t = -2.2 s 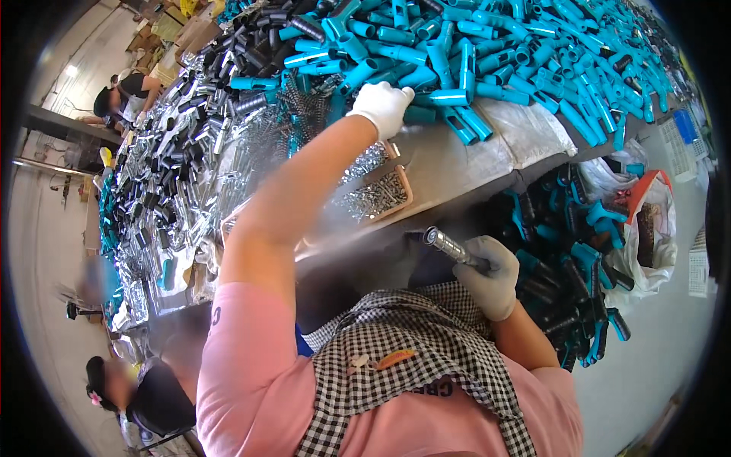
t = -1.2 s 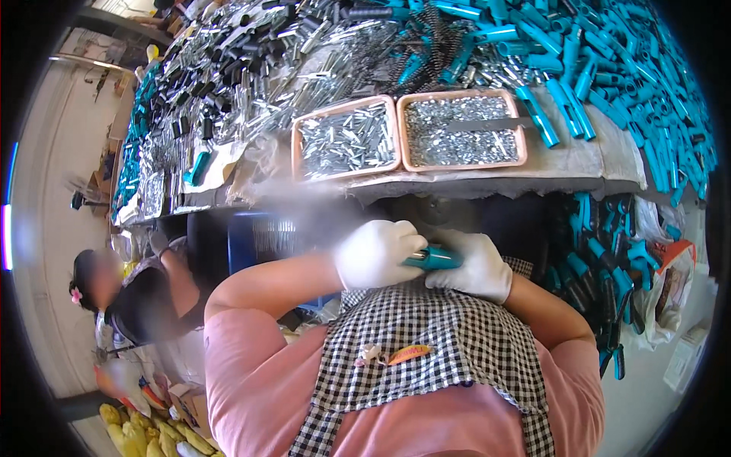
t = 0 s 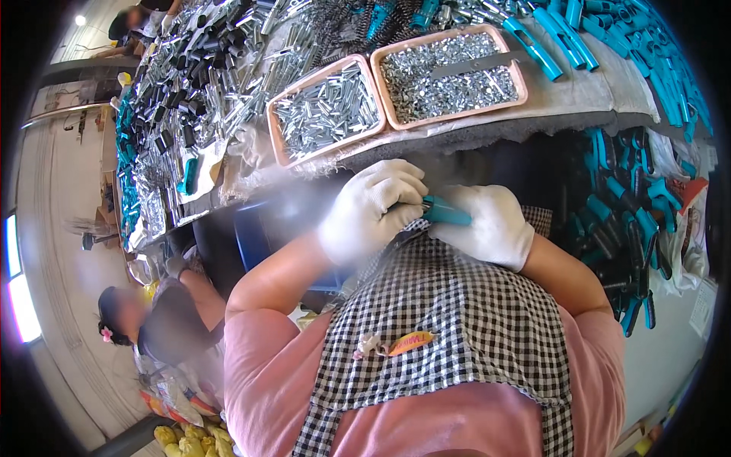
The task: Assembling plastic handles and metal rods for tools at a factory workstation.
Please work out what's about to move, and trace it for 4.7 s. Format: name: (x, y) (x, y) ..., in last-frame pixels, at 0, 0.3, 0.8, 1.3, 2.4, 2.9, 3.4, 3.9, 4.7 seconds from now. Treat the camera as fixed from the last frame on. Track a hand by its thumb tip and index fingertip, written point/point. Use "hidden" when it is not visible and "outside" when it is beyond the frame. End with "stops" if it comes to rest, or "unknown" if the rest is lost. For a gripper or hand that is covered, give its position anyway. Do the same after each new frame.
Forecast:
teal slotted plastic sleeve: (443, 213) (442, 215) (445, 218) (445, 228) (627, 97) (619, 103) (485, 202) (477, 190) (472, 158)
left hand: (422, 211)/(412, 201) (417, 211)/(413, 204) (419, 220)/(415, 208) (436, 250)/(418, 222) (502, 201)/(493, 155) (492, 223)/(488, 178) (483, 230)/(463, 189) (464, 201)/(459, 169) (418, 92)/(412, 91)
right hand: (432, 230)/(439, 205) (431, 233)/(438, 207) (434, 232)/(444, 210) (448, 245)/(455, 216) (620, 130)/(633, 109) (620, 137)/(632, 115) (514, 217)/(501, 184) (499, 218)/(485, 176) (501, 195)/(497, 153)

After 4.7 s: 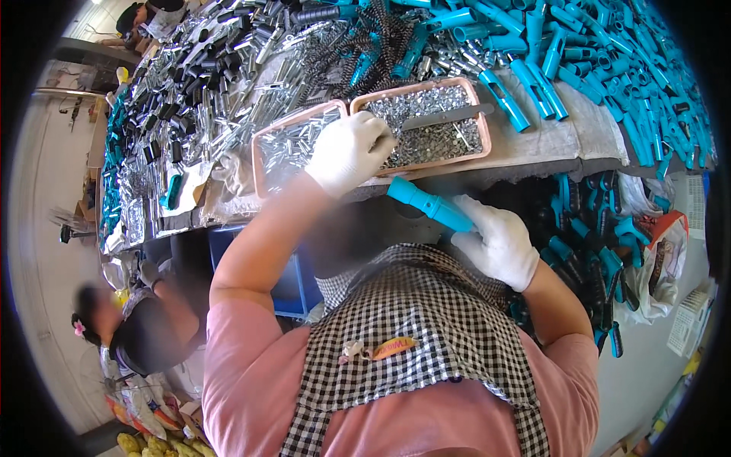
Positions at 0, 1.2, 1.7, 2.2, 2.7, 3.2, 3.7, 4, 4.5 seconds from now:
steel tube and rod assembly: hidden hidden (485, 256) (471, 277) hidden hidden hidden (457, 238) (418, 287)
teal slotted plastic sleeve: (432, 205) (464, 182) (446, 191) (431, 236) (419, 254) (406, 204) (440, 148) (415, 175) (373, 233)
black ribbed grip sleeve: hidden hidden hidden hidden hidden hidden hidden (314, 70) (331, 176)
small steel fastener: (383, 139) hidden (384, 144) (392, 196) (399, 247) (388, 196) hidden hidden hidden
left hand: (389, 141)/(383, 139) (404, 149)/(384, 138) (393, 144)/(392, 137) (406, 229)/(401, 226) (394, 264)/(403, 232) (381, 208)/(375, 183) (289, 21)/(287, 12) (292, 52)/(297, 38) (316, 177)/(320, 148)
right hand: (457, 238)/(455, 201) (478, 232)/(474, 181) (470, 223)/(453, 188) (448, 248)/(422, 215) (432, 276)/(409, 233) (414, 231)/(397, 173) (455, 177)/(439, 149) (448, 190)/(412, 178) (404, 251)/(367, 223)

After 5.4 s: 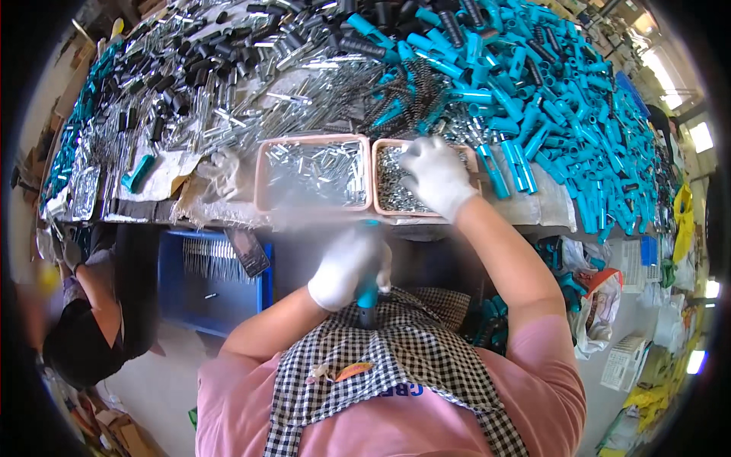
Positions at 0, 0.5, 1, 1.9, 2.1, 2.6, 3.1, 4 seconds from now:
black ribbed grip sleeve: (370, 263) (382, 226) (385, 225) (365, 217) (375, 228) (389, 276) (391, 266) (366, 259)
teal pistol-grip handle: hidden hidden hidden (509, 82) (509, 176) (445, 279) (454, 287) (428, 241)
left hand: (368, 237)/(384, 239) (391, 254)/(386, 220) (388, 241)/(375, 208) (369, 243)/(358, 211) (364, 249)/(355, 224) (361, 298)/(361, 272) (352, 253)/(358, 241) (362, 276)/(356, 259)
right hand: (406, 181)/(404, 165) (433, 202)/(431, 195) (398, 207)/(390, 190) (503, 67)/(496, 56) (519, 169)/(493, 142) (452, 291)/(435, 277) (443, 276)/(422, 267) (488, 246)/(473, 202)

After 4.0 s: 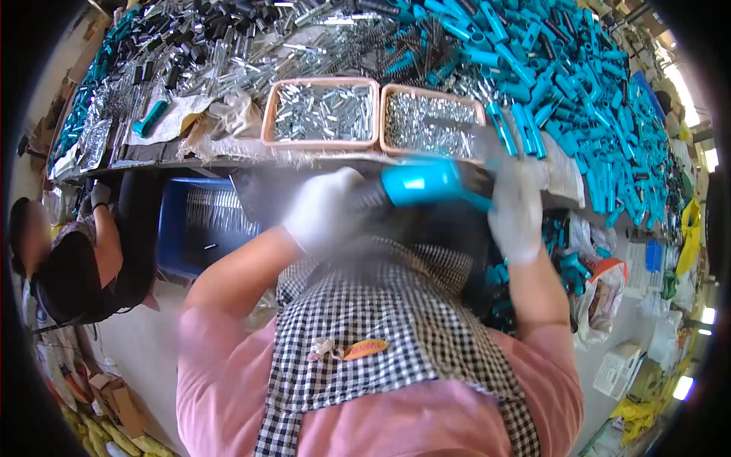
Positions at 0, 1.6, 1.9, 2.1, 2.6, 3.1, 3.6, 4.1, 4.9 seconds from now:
steel tube and rod assembly: hidden (320, 78) (397, 165) (393, 161) (387, 180) (410, 214) (404, 215) (406, 238) (399, 230)
black ribbed grip sleeve: (367, 199) (342, 174) hidden hidden hidden hidden hidden hidden hidden
teal pistol-grip handle: (432, 184) (362, 233) hidden hidden hidden hidden (259, 203) (262, 192) (258, 206)
short steel nozzle: hidden hidden hidden hidden (494, 92) (439, 208) (424, 214) (430, 245) (422, 231)
left hand: (362, 216)/(356, 198) (327, 96)/(337, 96) (391, 175)/(397, 168) (391, 172)/(402, 166) (393, 193)/(387, 195) (407, 240)/(397, 222) (380, 232)/(376, 207) (383, 253)/(376, 229) (376, 241)/(368, 226)
right hand: (493, 176)/(477, 135) (390, 249)/(367, 186) (462, 77)/(466, 75) (465, 77)/(465, 75) (492, 104)/(490, 98) (445, 217)/(444, 207) (420, 227)/(417, 205) (416, 242)/(420, 246) (410, 240)/(420, 239)

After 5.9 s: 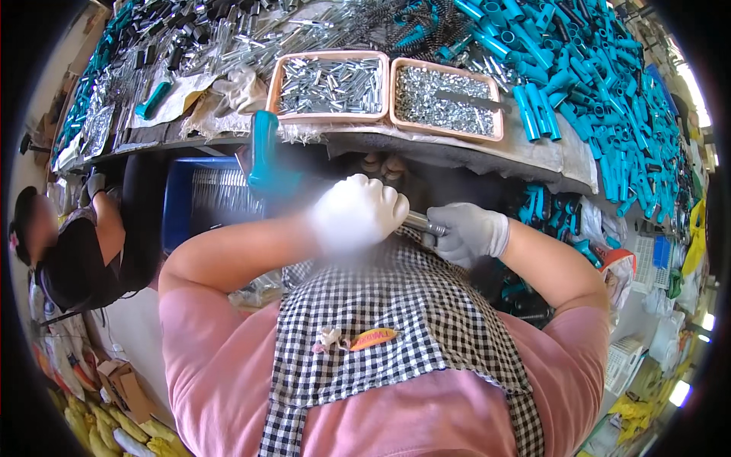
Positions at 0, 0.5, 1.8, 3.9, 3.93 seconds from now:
steel tube and rod assembly: (417, 222) (410, 210) (410, 207) hidden hidden
teal pistol-grip handle: (266, 162) (263, 173) (266, 190) (427, 216) (426, 216)
short steel nozzle: (437, 231) (428, 213) (434, 207) hidden hidden
left hand: (382, 218)/(379, 206) (383, 221)/(378, 203) (391, 225)/(384, 203) (422, 203)/(428, 195) (421, 204)/(427, 195)
right hand: (424, 214)/(429, 235) (427, 217)/(432, 224) (431, 222)/(434, 208) (415, 193)/(415, 196) (413, 193)/(414, 195)

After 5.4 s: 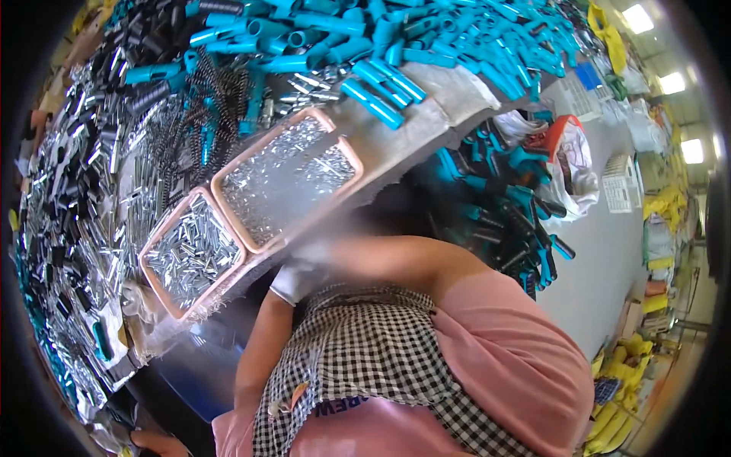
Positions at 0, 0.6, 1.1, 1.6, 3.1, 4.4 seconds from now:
teal pistol-grip handle: hidden (456, 266) (470, 181) hidden hidden hidden
assembled teal and black tool: hidden hidden hidden hidden (526, 188) (458, 181)
left hand: (313, 268)/(322, 252) (336, 240)/(354, 249) (321, 270)/(320, 267) (251, 339)/(235, 342) (245, 344)/(222, 342) (288, 300)/(266, 298)
right hand: (290, 253)/(288, 258) (456, 288)/(445, 261) (470, 193)/(470, 178) (448, 170)/(459, 149) (545, 199)/(540, 178) (452, 186)/(453, 173)

